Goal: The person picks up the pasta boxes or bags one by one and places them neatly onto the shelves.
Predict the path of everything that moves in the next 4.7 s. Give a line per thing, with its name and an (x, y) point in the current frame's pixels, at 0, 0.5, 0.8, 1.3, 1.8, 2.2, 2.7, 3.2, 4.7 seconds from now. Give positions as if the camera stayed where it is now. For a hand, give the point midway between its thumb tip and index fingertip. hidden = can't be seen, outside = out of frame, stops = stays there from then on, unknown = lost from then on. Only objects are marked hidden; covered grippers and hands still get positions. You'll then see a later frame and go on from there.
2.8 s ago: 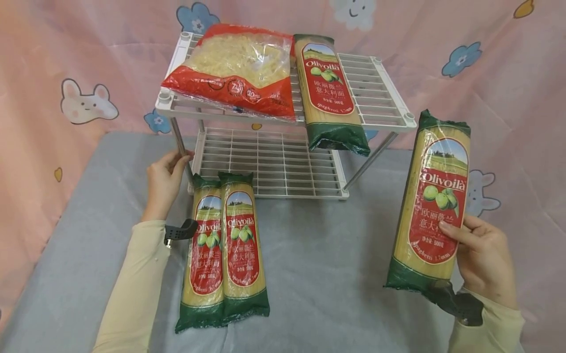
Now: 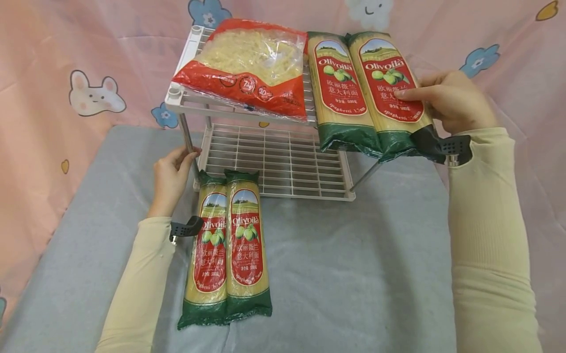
right hand: (403, 94) (413, 98) (417, 99) (434, 105) (442, 132) (427, 167) (384, 202) (317, 235) (274, 267)

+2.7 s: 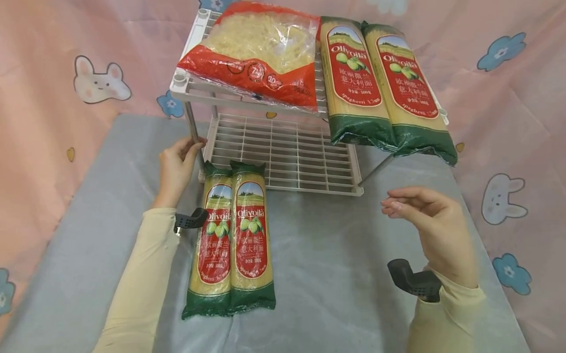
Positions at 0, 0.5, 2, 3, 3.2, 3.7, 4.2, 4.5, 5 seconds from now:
right hand: (395, 199) (323, 231) (279, 261) (272, 262) (271, 263) (272, 260) (274, 254) (273, 254) (279, 252)

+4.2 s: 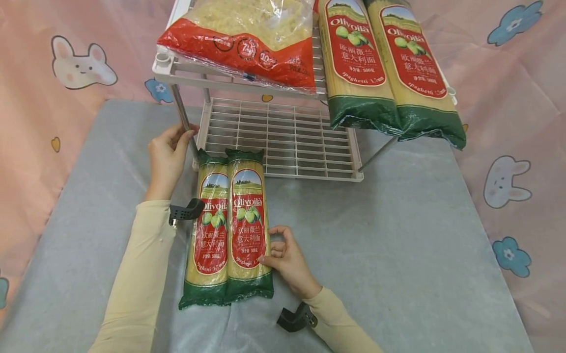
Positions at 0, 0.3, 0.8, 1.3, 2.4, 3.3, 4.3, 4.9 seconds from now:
green and yellow spaghetti pack: (249, 224) (249, 224) (255, 222) (265, 219) (302, 195) (318, 172) (325, 151) (326, 151)
right hand: (272, 245) (272, 245) (278, 242) (289, 238) (322, 211) (339, 186) (346, 161) (347, 165)

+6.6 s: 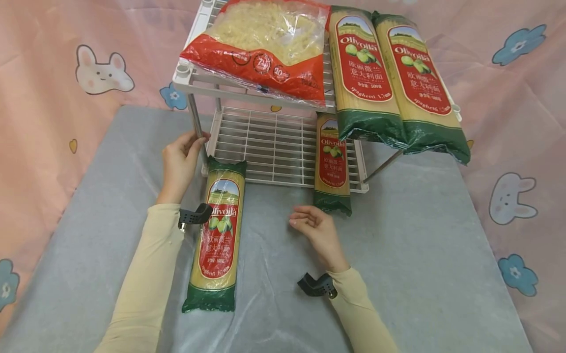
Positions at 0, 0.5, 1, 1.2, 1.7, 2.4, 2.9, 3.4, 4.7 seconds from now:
green and yellow spaghetti pack: (218, 234) (218, 234) (218, 234) (218, 234) (216, 235) (215, 236) (219, 235) (230, 236) (257, 179)
right hand: (300, 214) (263, 238) (246, 252) (242, 253) (235, 249) (230, 247) (232, 247) (243, 247) (270, 189)

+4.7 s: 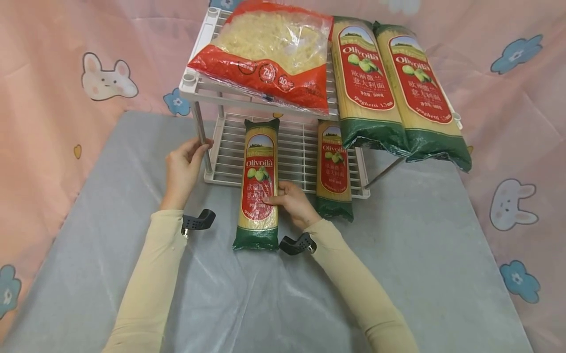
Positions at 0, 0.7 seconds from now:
green and yellow spaghetti pack: (259, 184) (258, 167)
right hand: (272, 194) (271, 173)

